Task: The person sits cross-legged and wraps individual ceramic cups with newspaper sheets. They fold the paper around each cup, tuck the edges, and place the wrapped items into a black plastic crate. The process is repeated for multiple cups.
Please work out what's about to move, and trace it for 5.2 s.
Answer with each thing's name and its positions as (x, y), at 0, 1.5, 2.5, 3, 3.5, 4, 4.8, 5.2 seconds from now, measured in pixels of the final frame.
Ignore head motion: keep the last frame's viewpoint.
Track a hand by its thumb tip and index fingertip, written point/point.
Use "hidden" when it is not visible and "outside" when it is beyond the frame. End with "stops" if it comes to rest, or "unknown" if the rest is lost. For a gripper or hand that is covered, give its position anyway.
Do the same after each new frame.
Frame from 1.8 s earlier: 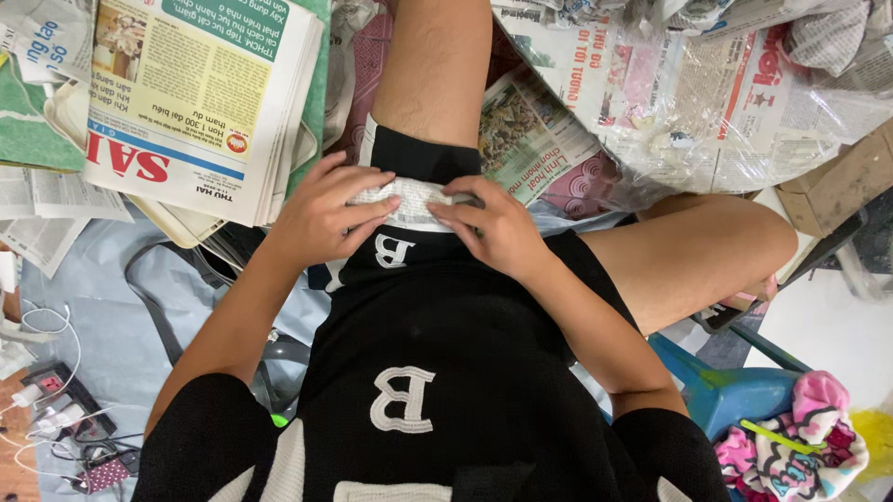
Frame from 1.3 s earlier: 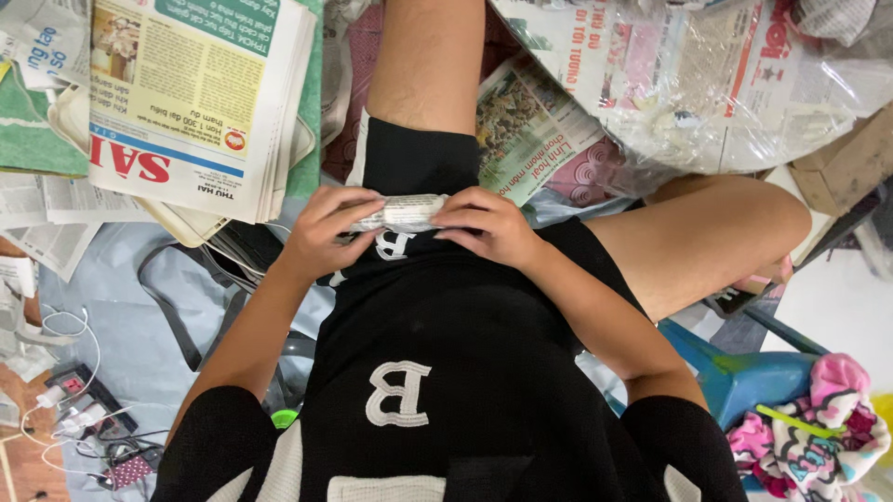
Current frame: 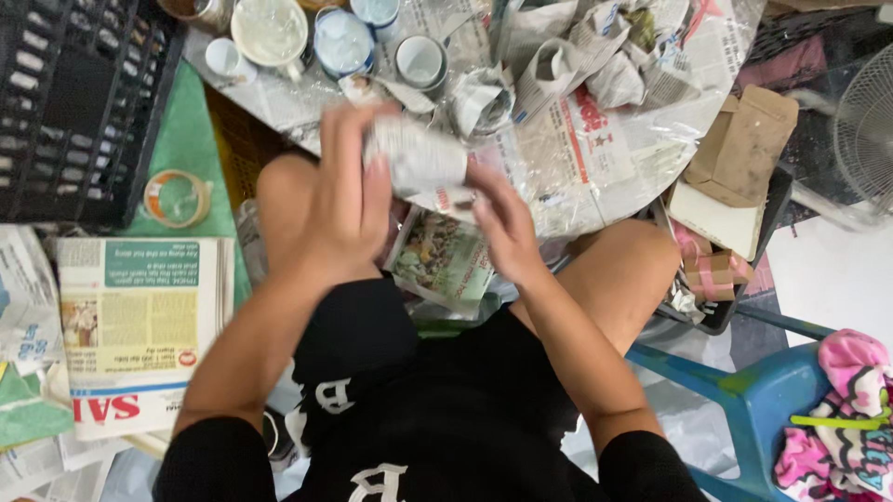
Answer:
newspaper-wrapped cup: (416, 155) (472, 34) stops
newspaper sheet with blue headings: hidden hidden outside outside (211, 234) (443, 261) (454, 206) (436, 210)
left hand: (379, 158)/(382, 116) (467, 63)/(485, 24) outside outside (221, 251)/(170, 185) (440, 292)/(440, 267) (398, 237)/(380, 215) (398, 229)/(400, 216)
right hand: (480, 203)/(471, 177) (461, 222)/(451, 204) (202, 377)/(170, 338) (215, 350)/(193, 321) (325, 288)/(313, 247) (464, 263)/(458, 265) (490, 229)/(488, 231) (481, 234)/(499, 215)

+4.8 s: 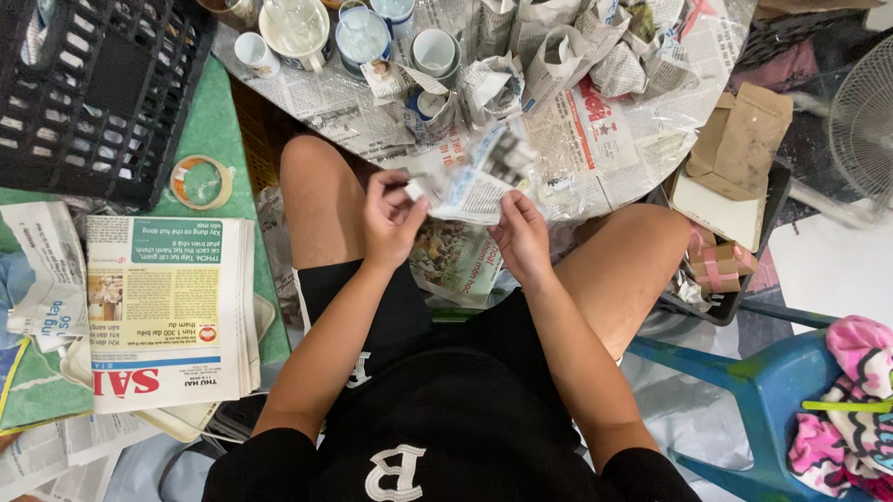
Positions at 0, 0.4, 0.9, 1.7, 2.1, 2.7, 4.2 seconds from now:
white cup with flower print: (434, 52) (434, 52) (434, 52) (434, 52) (434, 52) (441, 61) (362, 203)
newspaper sheet with blue headings: (474, 174) (457, 179) (441, 216) (360, 242) (341, 262) (358, 252) (355, 296)
left hand: (423, 200)/(406, 181) (422, 196)/(423, 187) (444, 223)/(431, 222) (287, 215)/(281, 205) (318, 214)/(280, 187) (393, 244)/(384, 209) (364, 256)/(360, 230)
right hand: (508, 199)/(505, 201) (500, 201)/(516, 185) (452, 236)/(461, 214) (416, 249)/(438, 212) (394, 290)/(402, 280) (449, 57)/(442, 28) (366, 223)/(353, 175)

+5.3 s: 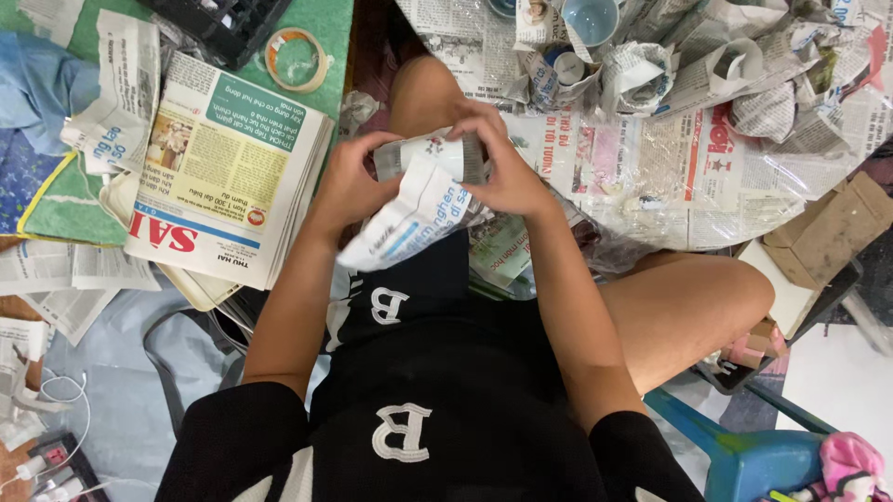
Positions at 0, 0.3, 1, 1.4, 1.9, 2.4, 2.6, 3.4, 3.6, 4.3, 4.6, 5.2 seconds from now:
white cup with flower print: (433, 151) (427, 155) (424, 135) (425, 138) (434, 152) (420, 151) (421, 148) (424, 141) (423, 137) (429, 133) (423, 134) (431, 152)
newspaper sheet with blue headings: (414, 202) (418, 214) (397, 199) (415, 199) (429, 203) (409, 201) (405, 197) (431, 206) (435, 209) (440, 188) (428, 190) (407, 201)
left hand: (410, 179)/(403, 142) (411, 181)/(400, 137) (409, 166)/(402, 120) (417, 157)/(407, 136) (419, 173)/(416, 157) (409, 175)/(410, 123) (410, 161)/(410, 116) (415, 168)/(411, 110) (423, 159)/(415, 106) (427, 163)/(413, 106) (421, 161)/(416, 105) (411, 171)/(429, 145)
right hand: (450, 190)/(453, 140) (445, 187)/(463, 104) (437, 165)/(446, 111) (437, 170)/(444, 126) (445, 167)/(436, 126) (429, 168)/(420, 121) (422, 176)/(428, 109) (436, 165)/(419, 105) (435, 165)/(431, 93) (456, 149)/(465, 134) (449, 152)/(455, 140) (433, 157)/(431, 118)

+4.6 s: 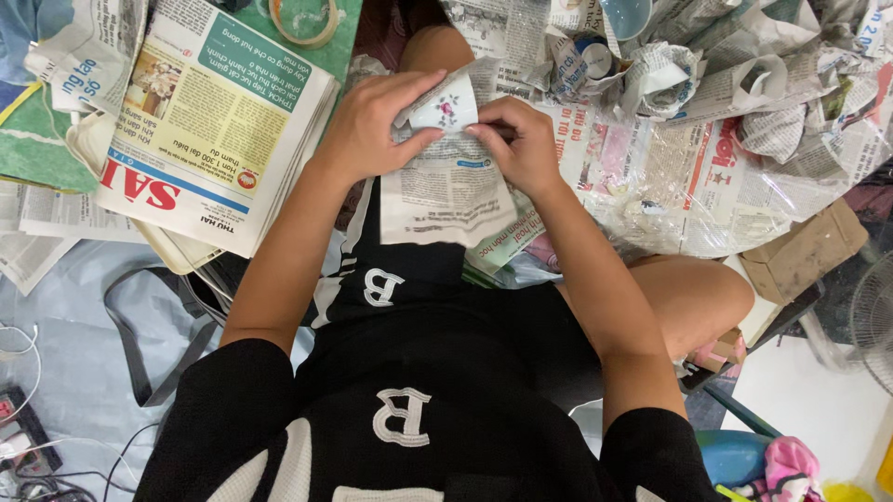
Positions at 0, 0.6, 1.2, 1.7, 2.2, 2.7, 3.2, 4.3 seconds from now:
white cup with flower print: (441, 106) (449, 128) (439, 154) (459, 169) (457, 211) (444, 244) (453, 229) (615, 139)
newspaper sheet with blue headings: (444, 170) (420, 181) (422, 188) (451, 200) (457, 211) (444, 244) (453, 229) (615, 139)
left hand: (440, 138)/(443, 73) (426, 147)/(452, 120) (417, 166)/(438, 129) (439, 196)/(459, 171) (449, 236)/(471, 210) (438, 278)/(444, 272) (445, 234)/(451, 200) (591, 104)/(604, 107)
right hand: (469, 130)/(477, 117) (456, 135)/(457, 90) (440, 176)/(443, 110) (466, 189)/(459, 135) (454, 230)/(456, 187) (461, 262)/(456, 227) (471, 258)/(501, 215) (642, 175)/(672, 141)

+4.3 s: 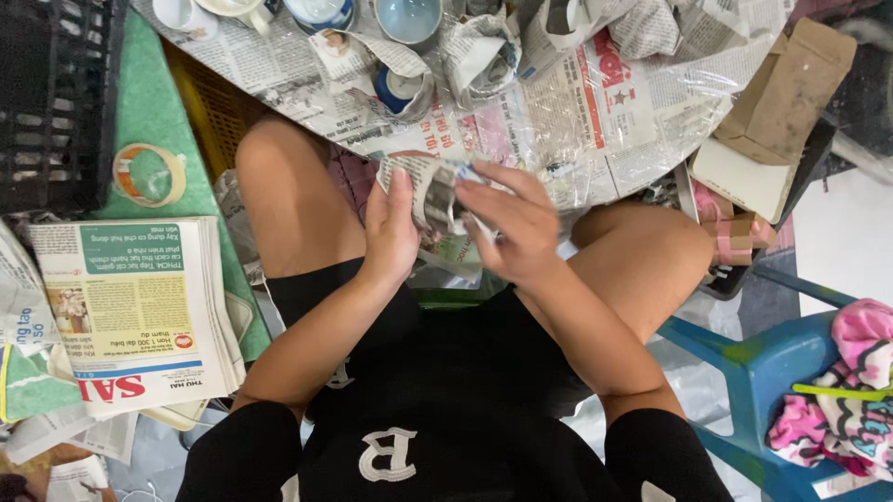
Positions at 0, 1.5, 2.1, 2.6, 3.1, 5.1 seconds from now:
white cup with flower print: (430, 194) (504, 75) (465, 74) stops
newspaper sheet with blue headings: (430, 194) (507, 75) (465, 74) stops
left hand: (394, 172)/(420, 157) (497, 114)/(513, 22) (346, 269)/(350, 228) outside outside outside
right hand: (461, 222)/(462, 186) (495, 174)/(509, 124) (380, 290)/(368, 236) (196, 354)/(161, 293) (197, 335)/(169, 284) (227, 317)/(201, 271)

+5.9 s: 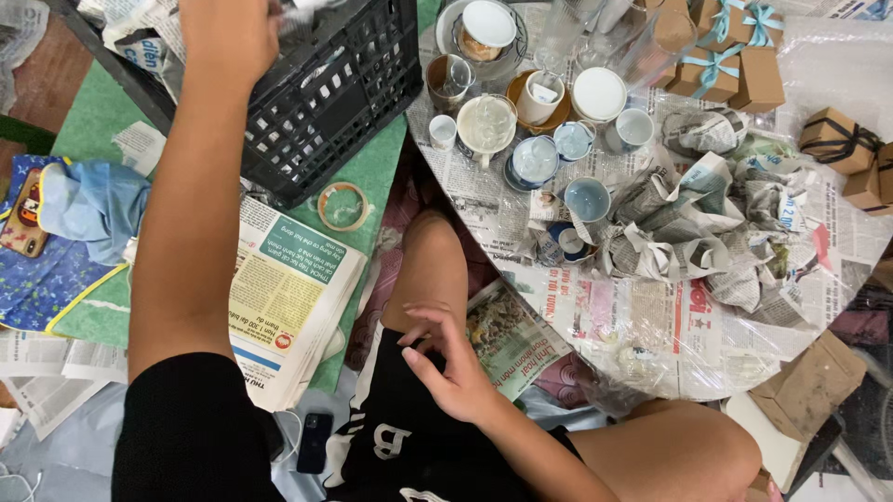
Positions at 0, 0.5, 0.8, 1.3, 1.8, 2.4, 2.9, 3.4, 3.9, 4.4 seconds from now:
folded newspaper piece with dark patch: hidden (278, 10) (510, 341) (547, 345) (541, 348) (547, 340) (547, 346) (537, 337) (563, 349) (543, 340)
left hand: (274, 24)/(266, 18) (252, 10)/(244, 4) (504, 325)/(509, 311) (541, 329)/(545, 324) (541, 357)/(542, 337) (518, 315)/(531, 324) (515, 308)/(540, 318) (523, 299)/(514, 276) (545, 349)/(551, 332) (521, 319)/(535, 303)
right hand: (409, 355)/(413, 315) (436, 352)/(441, 315) (514, 362)/(533, 317) (568, 361)/(572, 355) (554, 364)/(579, 341) (588, 348)/(601, 331) (587, 364)/(605, 352) (570, 362)/(579, 352) (592, 350)/(613, 339) (583, 356)/(595, 318)

